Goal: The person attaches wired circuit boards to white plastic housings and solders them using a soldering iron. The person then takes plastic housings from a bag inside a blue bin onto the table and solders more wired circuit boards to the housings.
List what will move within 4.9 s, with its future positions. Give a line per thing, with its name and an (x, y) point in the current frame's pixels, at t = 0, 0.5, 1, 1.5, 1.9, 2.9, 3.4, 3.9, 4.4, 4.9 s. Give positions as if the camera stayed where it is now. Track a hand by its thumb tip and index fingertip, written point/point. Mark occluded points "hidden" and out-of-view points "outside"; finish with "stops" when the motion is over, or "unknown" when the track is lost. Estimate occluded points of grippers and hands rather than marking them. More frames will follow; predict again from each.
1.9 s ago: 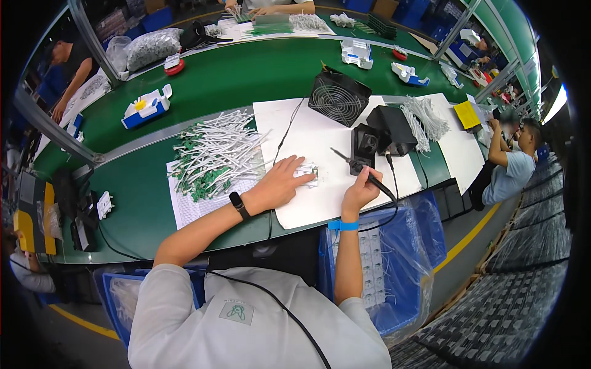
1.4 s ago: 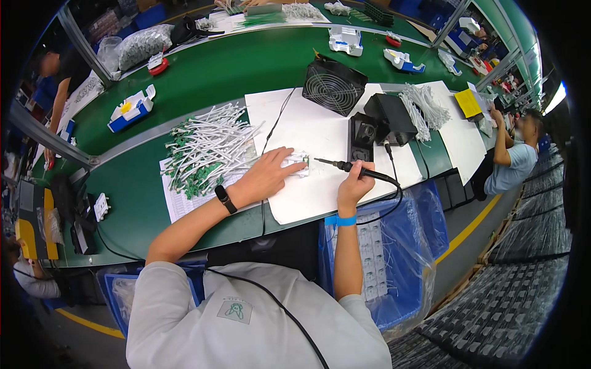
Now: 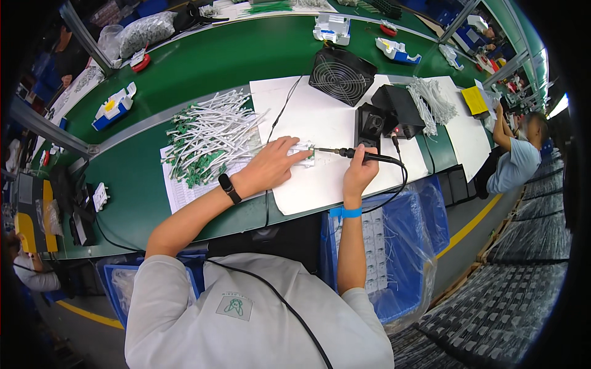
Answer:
black soldering iron: (356, 154) (360, 154) (356, 160) (352, 158) (353, 158) (361, 150) (354, 149) (351, 142) (346, 150) (343, 148)
white plastic housing with circuit board: (303, 154) (304, 152) (303, 148) (303, 149) (303, 150) (308, 149) (312, 140) (311, 144) stops
left hand: (286, 166)/(309, 150) (286, 165)/(310, 150) (283, 160)/(309, 149) (284, 161)/(310, 149) (284, 161)/(310, 149) (298, 166)/(313, 145) (317, 158)/(312, 136) (308, 165)/(310, 145) (308, 166)/(308, 148) unknown
right hand: (360, 145)/(355, 152) (364, 145)/(358, 152) (360, 150)/(356, 157) (355, 148)/(353, 157) (355, 148)/(353, 157) (358, 147)/(362, 145) (351, 147)/(357, 146) (347, 137)/(351, 140) (343, 143)/(349, 148) (338, 141)/(345, 146)

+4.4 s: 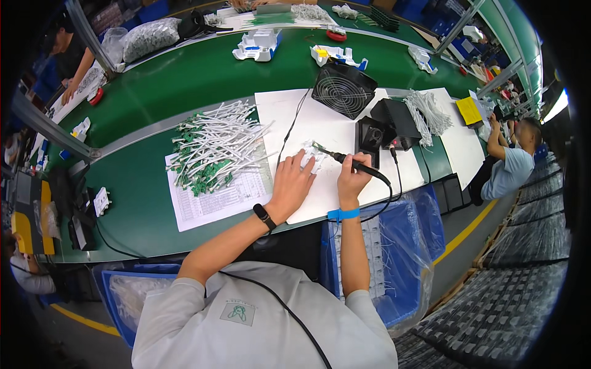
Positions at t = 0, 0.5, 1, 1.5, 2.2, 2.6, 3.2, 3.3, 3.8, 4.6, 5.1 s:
black soldering iron: (348, 161) (344, 159) (344, 159) (345, 158) (352, 163) (352, 162) (353, 163) (352, 163) (351, 164) (396, 165) (382, 140)
right hand: (345, 154)/(351, 160) (341, 153)/(347, 157) (342, 152)/(347, 158) (342, 151)/(347, 158) (355, 153)/(357, 162) (353, 153)/(355, 160) (354, 154)/(356, 164) (353, 154)/(356, 164) (351, 155)/(354, 162) (397, 159)/(397, 165) (378, 132)/(381, 134)

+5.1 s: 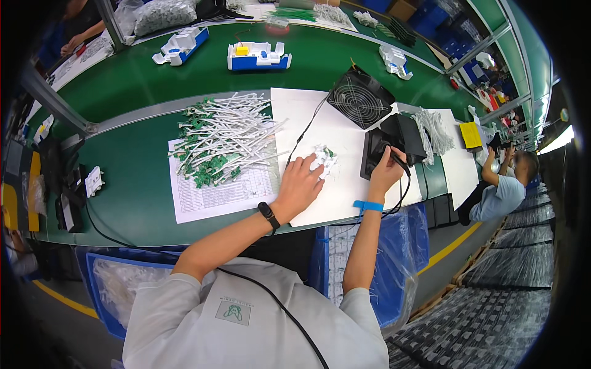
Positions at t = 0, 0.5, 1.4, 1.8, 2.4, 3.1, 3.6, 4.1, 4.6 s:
white plastic housing with circuit board: (323, 161) (320, 163) (119, 77) (104, 97) stops
white plastic housing: (93, 181) (93, 181) (93, 181) (93, 181) (101, 168) (176, 149) (212, 164) (235, 151) (312, 125)
green circuit board with white wire: hidden hidden hidden hidden hidden (195, 133) (233, 142) (253, 139) (317, 117)
left hand: (320, 180)/(321, 166) (324, 182)/(321, 168) (164, 74)/(152, 70) (128, 128)/(115, 112) (106, 180)/(95, 165) (169, 122)/(198, 131) (213, 136)/(227, 157) (246, 143)/(246, 136) (314, 120)/(310, 112)
right hand: (389, 146)/(390, 147) (387, 146)/(391, 144) (313, 181)/(319, 163) (216, 121)/(216, 109) (217, 102)/(218, 102) (206, 130)/(205, 124) (238, 132)/(237, 127) (263, 140)/(259, 135) (297, 152)/(297, 146)

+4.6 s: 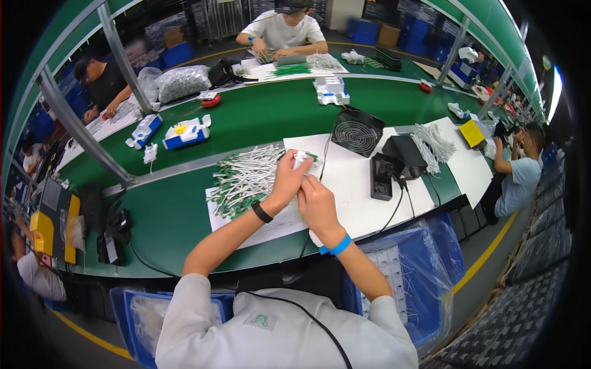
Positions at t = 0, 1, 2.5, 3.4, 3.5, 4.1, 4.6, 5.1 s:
black soldering iron: (395, 173) (408, 186) (385, 207) (383, 209) (383, 209) (386, 212) (380, 210) (379, 210)
white plastic housing: (307, 164) (344, 211) (352, 197) (352, 196) (352, 196) (354, 196) (355, 190) (357, 190)
green circuit board with white wire: (312, 158) (352, 210) (356, 199) (355, 198) (355, 198) (356, 199) (353, 194) (355, 194)
left hand: (309, 160)/(306, 155) (350, 209)/(351, 195) (343, 211)/(352, 203) unknown
right hand: (299, 188)/(298, 183) (414, 185)/(412, 184) (388, 197)/(387, 203) (386, 200)/(387, 205) (385, 200)/(386, 205) (391, 203)/(391, 208) (385, 200)/(386, 203) (382, 199)/(385, 203)

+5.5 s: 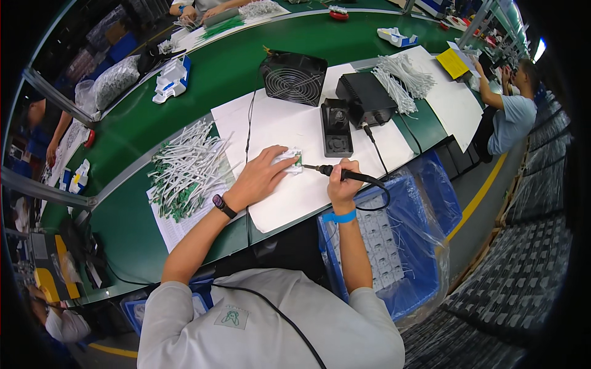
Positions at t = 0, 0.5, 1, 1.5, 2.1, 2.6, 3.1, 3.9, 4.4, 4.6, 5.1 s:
black soldering iron: (335, 172) (346, 158) (336, 161) (334, 163) (329, 160) (332, 159) (331, 160) (332, 159) (347, 164) (343, 163) (341, 160)
white plastic housing: (290, 161) (300, 154) stops
green circuit board with white wire: (298, 160) (305, 147) (303, 152) (304, 146) stops
left hand: (283, 173)/(294, 159) (302, 172)/(299, 149) (300, 178)/(297, 164) stops
right hand: (333, 163)/(338, 167) (337, 155)/(346, 151) (334, 156)/(340, 156) (335, 154)/(340, 158) (329, 154)/(334, 157) (334, 151)/(339, 157) (333, 152)/(338, 158) (335, 150)/(340, 156) (352, 153)/(353, 160) (350, 153)/(352, 160) (346, 150)/(349, 157)

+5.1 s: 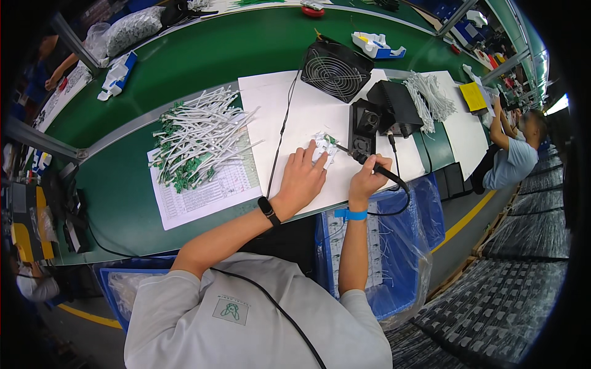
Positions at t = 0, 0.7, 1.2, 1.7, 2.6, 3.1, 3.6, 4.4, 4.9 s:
black soldering iron: (368, 163) (368, 163) (368, 162) (390, 176) (382, 127) (370, 124) stops
white plastic housing: (324, 149) (324, 148) (324, 150) (324, 150) (324, 154) (230, 87) (147, 77) (89, 134) (89, 134)
green circuit board with white wire: (331, 139) (331, 140) (331, 140) (331, 139) (335, 143) (245, 71) hidden hidden hidden
clear plastic bag of housings: (121, 292) (121, 292) (121, 292) (121, 292) (121, 292) (121, 292) (121, 292) (159, 302) (157, 300)
left hand: (321, 172)/(324, 153) (322, 172)/(324, 154) (322, 172)/(324, 154) (323, 172)/(325, 154) (326, 171)/(325, 156) (247, 108)/(237, 91) (152, 88)/(139, 76) (161, 304)/(154, 306) (162, 314)/(157, 314)
right hand: (371, 154)/(372, 161) (371, 155)/(372, 162) (371, 154)/(371, 162) (394, 166)/(392, 169) (376, 121)/(381, 121) (351, 149)/(360, 140) (226, 160)/(225, 143) (205, 309)/(199, 306) (210, 306)/(202, 298)

